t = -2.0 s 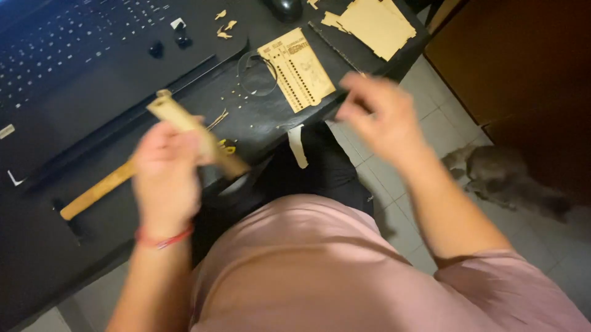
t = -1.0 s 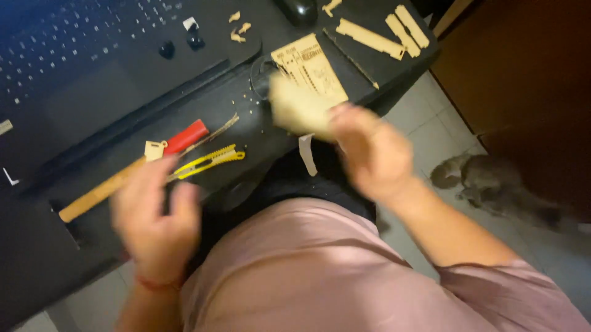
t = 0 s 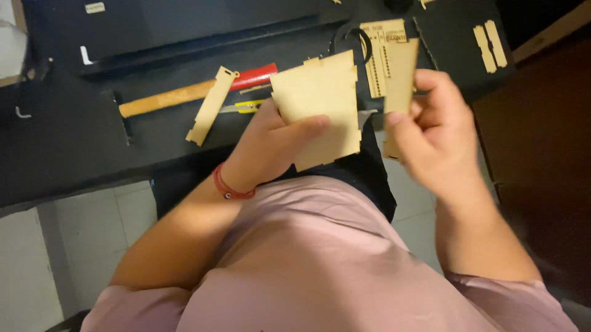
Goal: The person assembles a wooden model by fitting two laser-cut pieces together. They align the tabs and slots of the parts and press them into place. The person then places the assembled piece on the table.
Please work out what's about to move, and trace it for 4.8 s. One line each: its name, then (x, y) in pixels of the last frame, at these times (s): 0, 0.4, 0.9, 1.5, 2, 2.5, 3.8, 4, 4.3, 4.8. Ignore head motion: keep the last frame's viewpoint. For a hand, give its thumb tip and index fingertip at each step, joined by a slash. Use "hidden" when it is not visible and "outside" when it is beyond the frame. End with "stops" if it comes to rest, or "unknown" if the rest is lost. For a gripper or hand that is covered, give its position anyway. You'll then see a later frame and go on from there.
large tabbed wooden panel: (317, 109) (324, 122) (325, 123) (334, 128) (335, 129) (342, 138) (342, 129) stops
notched wooden strip with ring: (400, 97) (374, 112) (389, 117) (384, 123) (381, 123) (383, 136) (385, 122) stops
left hand: (328, 122)/(333, 103) (330, 132)/(323, 135) (331, 137)/(310, 152) (337, 142)/(307, 157) (337, 143)/(303, 159) (341, 153)/(314, 168) (346, 146)/(308, 151) (341, 144)/(303, 149) stops
right hand: (394, 112)/(398, 85) (371, 129)/(370, 97) (382, 129)/(385, 93) (380, 135)/(384, 101) (379, 135)/(383, 101) (380, 146)/(381, 125) (394, 127)/(388, 128) (393, 127)/(385, 119) stops

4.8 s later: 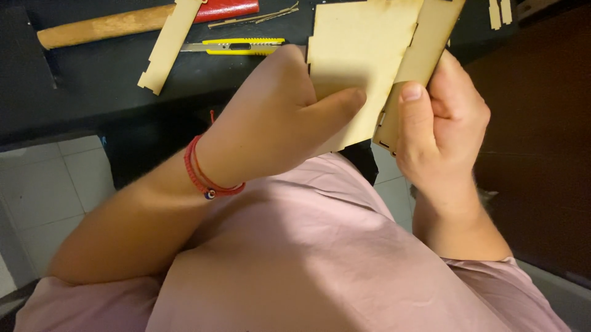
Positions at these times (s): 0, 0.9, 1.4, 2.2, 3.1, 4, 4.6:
large tabbed wooden panel: (356, 72) (357, 73) (359, 72) (353, 71) (338, 67) (353, 81) (356, 79)
notched wooden strip with ring: (419, 68) (422, 65) (423, 66) (419, 63) (464, 52) (413, 69) (413, 70)
left hand: (351, 98)/(301, 100) (351, 100)/(300, 101) (355, 96)/(304, 102) (347, 92)/(303, 95) (336, 86)/(300, 97) (352, 99)/(327, 111) (354, 97)/(318, 111)
right hand: (415, 80)/(399, 74) (417, 80)/(400, 65) (418, 79)/(402, 70) (416, 76)/(405, 85) (442, 63)/(415, 75) (405, 80)/(412, 128) (404, 81)/(429, 128)

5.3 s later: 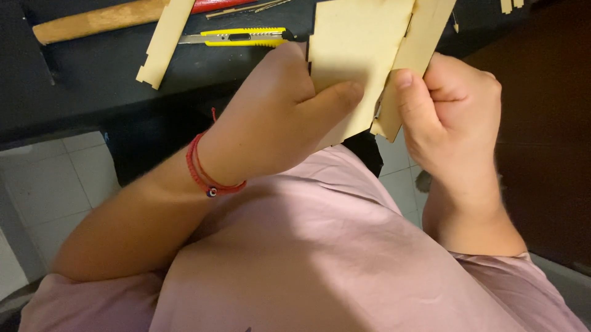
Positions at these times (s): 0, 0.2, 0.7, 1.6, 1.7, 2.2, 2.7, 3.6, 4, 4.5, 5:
large tabbed wooden panel: (355, 68) (360, 69) (362, 73) (364, 74) (364, 75) (362, 78) (361, 74) (375, 92) (365, 91) (367, 92) (357, 85)
notched wooden strip with ring: (414, 55) (419, 57) (419, 66) (424, 66) (424, 68) (422, 71) (422, 66) (426, 83) (424, 86) (421, 86) (414, 77)
left hand: (348, 93)/(310, 102) (350, 96)/(312, 109) (350, 100)/(313, 114) (352, 100)/(312, 110) (352, 100)/(314, 111) (352, 101)/(314, 111) (350, 98)/(312, 108) (363, 112)/(336, 124) (361, 108)/(323, 127) (358, 112)/(332, 125) (350, 102)/(320, 123)
right hand: (403, 68)/(427, 116) (410, 70)/(433, 118) (412, 76)/(430, 122) (409, 78)/(431, 124) (409, 79)/(434, 124) (403, 84)/(415, 126) (404, 80)/(408, 119) (403, 96)/(424, 131) (403, 99)/(429, 134) (399, 97)/(424, 131) (397, 91)/(414, 126)

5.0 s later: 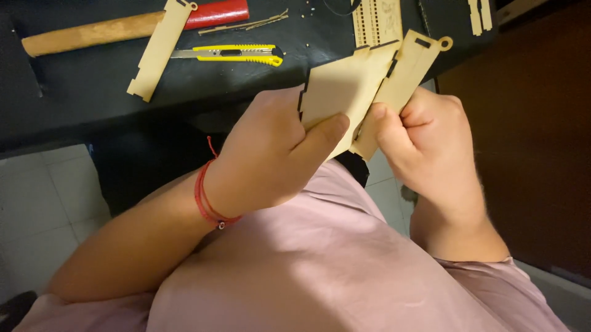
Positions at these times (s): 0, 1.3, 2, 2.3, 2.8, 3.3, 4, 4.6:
right hand: (380, 106)/(396, 139) (380, 106)/(400, 141) (380, 108)/(393, 143) (383, 107)/(393, 142) (383, 105)/(399, 140) (383, 104)/(397, 139) (386, 104)/(391, 142) (382, 111)/(388, 148)

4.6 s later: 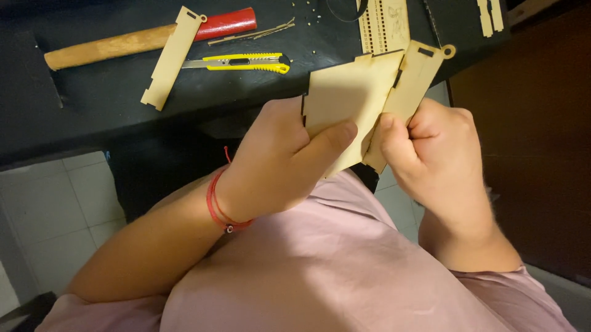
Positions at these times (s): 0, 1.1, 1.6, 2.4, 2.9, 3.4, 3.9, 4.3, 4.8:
large tabbed wooden panel: (347, 111) (367, 130) (351, 117) (322, 93) (326, 95) (328, 96) (330, 97) (333, 94) (336, 99)
notched wooden strip with ring: (404, 104) (416, 118) (400, 110) (396, 86) (383, 86) (384, 86) (385, 85) (387, 80) (390, 83)
left hand: (344, 124)/(322, 148) (357, 148)/(386, 111) (344, 133)/(314, 147) (310, 121)/(308, 128) (311, 121)/(302, 127) (311, 125)/(295, 129) (313, 126)/(301, 131) (340, 91)/(340, 111) (342, 99)/(324, 125)
right hand: (387, 117)/(394, 154) (393, 127)/(419, 165) (383, 122)/(401, 153) (383, 92)/(385, 122) (372, 94)/(390, 129) (372, 95)/(395, 128) (375, 92)/(391, 126) (383, 83)/(403, 118) (387, 83)/(406, 119)

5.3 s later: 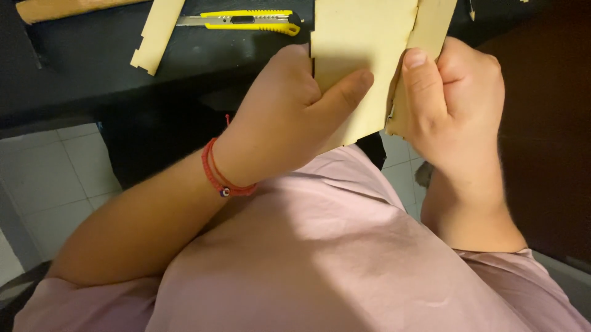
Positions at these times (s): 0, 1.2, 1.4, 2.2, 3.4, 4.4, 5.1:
notched wooden strip with ring: (161, 23) (161, 23) (161, 23) (161, 23) (154, 3) outside outside
large tabbed wooden panel: (359, 68) (362, 71) (363, 71) (363, 72) (314, 43) (316, 19) (304, 2)
notched wooden strip with ring: (424, 50) (421, 55) (422, 55) (418, 59) (363, 53) (377, 32) (361, 16)
left hand: (365, 76)/(348, 104) (368, 77)/(353, 105) (368, 77)/(356, 104) (369, 77)/(351, 105) (160, 23)/outside (243, 28)/outside (240, 5)/outside
right hand: (416, 49)/(439, 94) (412, 58)/(432, 99) (414, 57)/(431, 99) (409, 65)/(425, 103) (347, 54)/(345, 63) (360, 37)/(358, 6) (344, 28)/outside

